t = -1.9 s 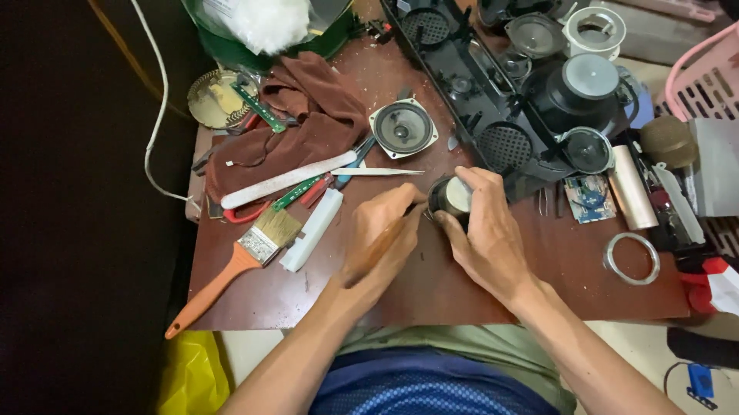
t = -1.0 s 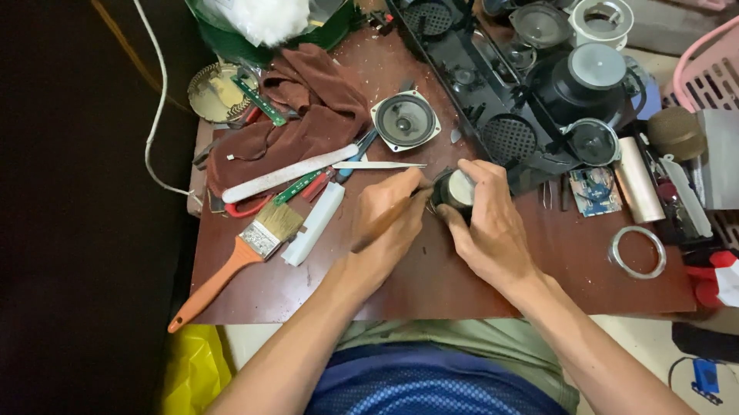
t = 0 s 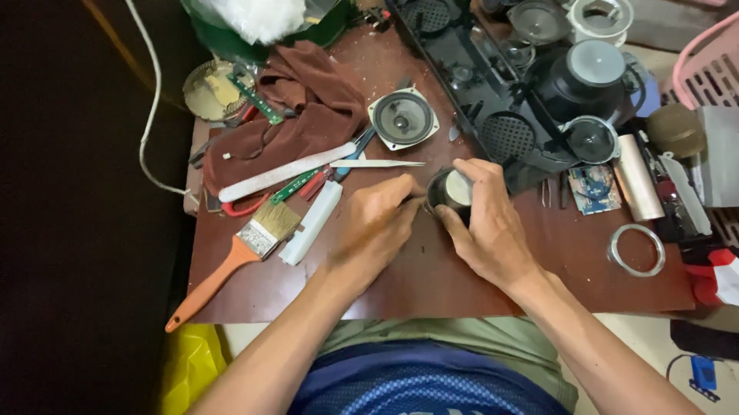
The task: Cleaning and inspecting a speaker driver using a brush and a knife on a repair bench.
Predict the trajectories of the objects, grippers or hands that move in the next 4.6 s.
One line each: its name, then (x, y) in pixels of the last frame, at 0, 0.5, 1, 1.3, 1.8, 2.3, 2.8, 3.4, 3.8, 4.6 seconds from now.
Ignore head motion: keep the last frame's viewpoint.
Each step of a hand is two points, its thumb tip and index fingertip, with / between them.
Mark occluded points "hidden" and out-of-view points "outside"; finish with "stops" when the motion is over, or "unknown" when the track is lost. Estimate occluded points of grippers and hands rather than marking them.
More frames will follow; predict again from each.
wooden-handled knife: (376, 227) (372, 223) (372, 220) (371, 218) (361, 181) (364, 184) (377, 206) (373, 214) (381, 202) (384, 224)
right hand: (439, 206)/(457, 161) (442, 210)/(454, 166) (442, 211)/(452, 168) (442, 214)/(451, 173) stops

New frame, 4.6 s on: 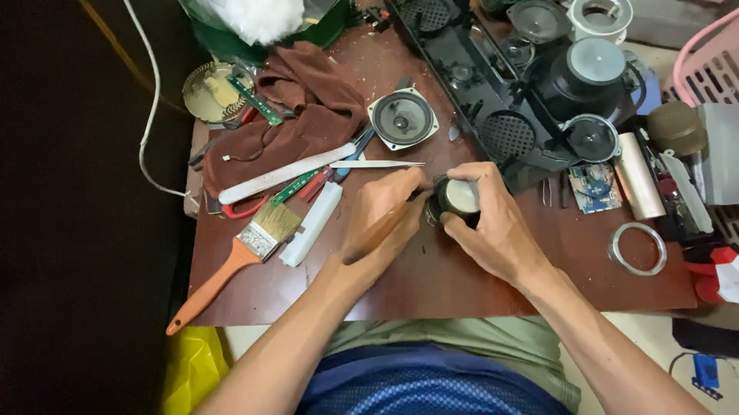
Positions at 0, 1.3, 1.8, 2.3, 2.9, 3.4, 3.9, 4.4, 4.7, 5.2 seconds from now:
wooden-handled knife: (385, 225) (374, 212) (368, 219) (401, 247) (400, 257) (419, 270) (416, 260) (318, 171) (314, 174) (328, 145)
left hand: (426, 191)/(425, 195) (426, 191)/(422, 196) (423, 200)/(422, 202) (415, 200)/(417, 215) (421, 208)/(418, 220) (419, 212)/(425, 218) (427, 216)/(430, 209) (413, 184)/(410, 177) (406, 171)/(409, 170) (418, 164)/(417, 168)
right hand: (448, 214)/(451, 176) (450, 215)/(452, 176) (447, 215)/(452, 176) (448, 215)/(452, 176) (451, 216)/(452, 178) (450, 215)/(453, 177) (448, 214)/(452, 174) (448, 191)/(479, 159) (447, 191)/(482, 165) (435, 196)/(471, 167)

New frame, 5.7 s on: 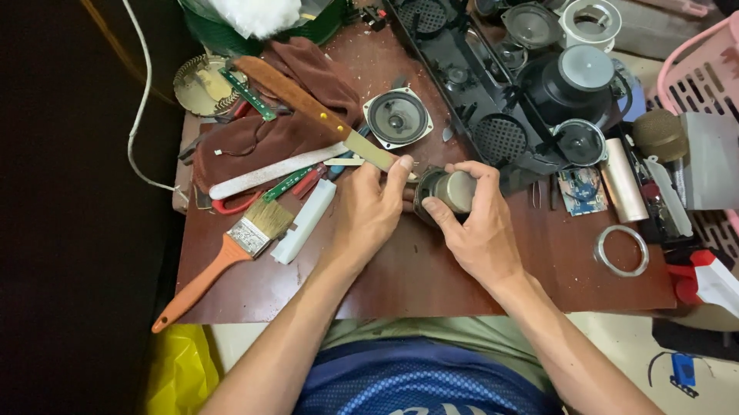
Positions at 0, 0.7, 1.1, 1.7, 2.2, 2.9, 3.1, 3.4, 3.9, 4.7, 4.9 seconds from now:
wooden-handled knife: (331, 122) (351, 113) (356, 115) (362, 114) (361, 112) (362, 111) (321, 126) (332, 133) (319, 124) stops
long white flat file: (278, 171) (278, 171) (278, 171) (278, 171) (278, 171) (278, 171) (278, 171) (278, 171) (278, 171) (228, 204) (226, 205)
left hand: (410, 161)/(410, 175) (411, 171)/(410, 192) (412, 171)/(415, 183) (410, 170)/(411, 189) (416, 170)/(416, 188) (413, 175)/(410, 188) (400, 152)/(404, 175) (421, 133)/(403, 161) (345, 142)/(350, 141) (327, 194)/(321, 179) (312, 186)/(326, 174)
right hand: (426, 200)/(462, 168) (425, 202)/(454, 171) (425, 202)/(454, 173) (427, 203)/(452, 172) (427, 203)/(453, 172) (427, 204)/(452, 173) (429, 199)/(458, 170) (431, 202)/(461, 172) (430, 204)/(450, 177) stops

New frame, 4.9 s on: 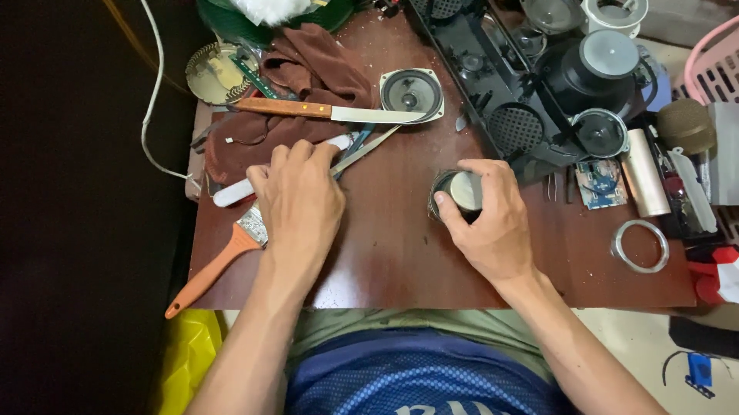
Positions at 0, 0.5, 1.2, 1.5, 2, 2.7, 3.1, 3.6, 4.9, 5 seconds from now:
small black speaker driver with silver magnet: (460, 194) (458, 193) (460, 200) (468, 202) (470, 203) (475, 184) (452, 156) (450, 159) (442, 156) (441, 156)
white rectangular plastic piece: hidden hidden hidden (295, 269) (318, 248) stops
long white flat file: (237, 193) (249, 194) (283, 174) stops
thin pointed metal tweezers: (365, 150) (380, 156) stops
small dark-handled pick tool: (569, 187) (569, 187) (569, 187) (566, 188) (560, 191) (552, 195) (508, 200) (405, 152) hidden hidden
left hand: (322, 175)/(336, 163) (336, 171)/(335, 168) (359, 184)/(360, 171) (371, 191)/(371, 180) (429, 182)/(427, 181) (479, 207)/(459, 165) (447, 165)/(437, 180) (395, 169)/(396, 172) (415, 178)/(407, 178) (415, 181)/(407, 184)
right hand: (441, 194)/(463, 168) (439, 194)/(460, 164) (441, 200)/(459, 176) (481, 200)/(494, 187) (553, 201)/(566, 207) (553, 219)/(568, 213) (495, 229)/(491, 230) (431, 184)/(460, 159) (422, 177)/(453, 123) (423, 177)/(454, 123)

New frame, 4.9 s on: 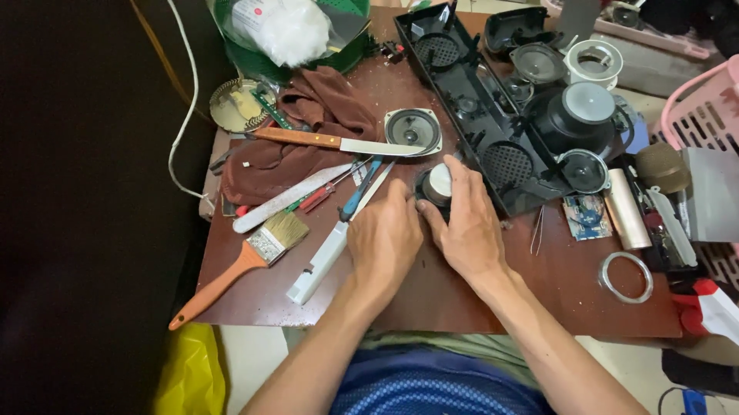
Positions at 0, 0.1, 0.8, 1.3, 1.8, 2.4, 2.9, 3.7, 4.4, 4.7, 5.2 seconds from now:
left hand: (413, 205)/(405, 205) (413, 207)/(405, 210) (413, 203)/(407, 204) (414, 199)/(406, 200) (412, 197)/(406, 199) (413, 194)/(406, 196) (414, 191)/(407, 194) (412, 193)/(408, 192) (417, 189)/(411, 195) (411, 191)/(401, 216) (420, 189)/(408, 202)
right hand: (419, 204)/(448, 157) (420, 204)/(449, 157) (420, 203)/(448, 159) (421, 201)/(448, 157) (423, 203)/(447, 158) (424, 205)/(448, 158) (425, 204)/(448, 157) (422, 208)/(443, 159) (422, 204)/(441, 156) (417, 208)/(423, 206) (431, 201)/(438, 206)

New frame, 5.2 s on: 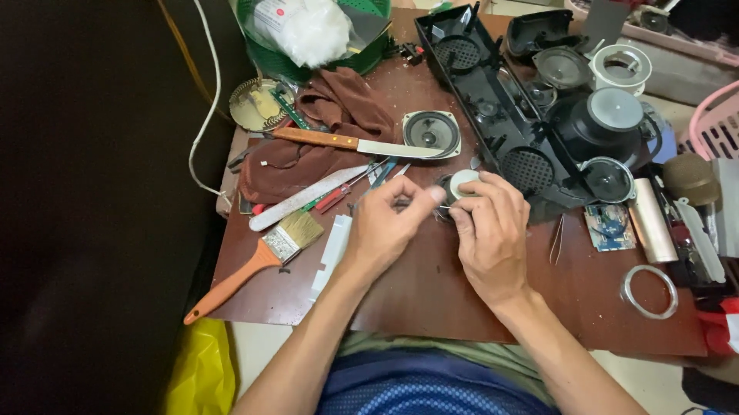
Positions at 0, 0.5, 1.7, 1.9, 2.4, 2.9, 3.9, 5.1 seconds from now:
small dark-handled pick tool: (425, 204) (422, 203) (411, 198) (415, 198) hidden hidden hidden hidden
left hand: (441, 193)/(428, 206) (444, 201)/(430, 207) (431, 195)/(423, 198) (432, 196)/(423, 199) (425, 195)/(415, 198) (429, 195)/(416, 199) (427, 193)/(415, 196) (423, 192)/(413, 196)
right hand: (451, 206)/(458, 210) (452, 202)/(460, 210) (456, 200)/(475, 180) (432, 215)/(465, 168) (435, 211)/(466, 161) stops

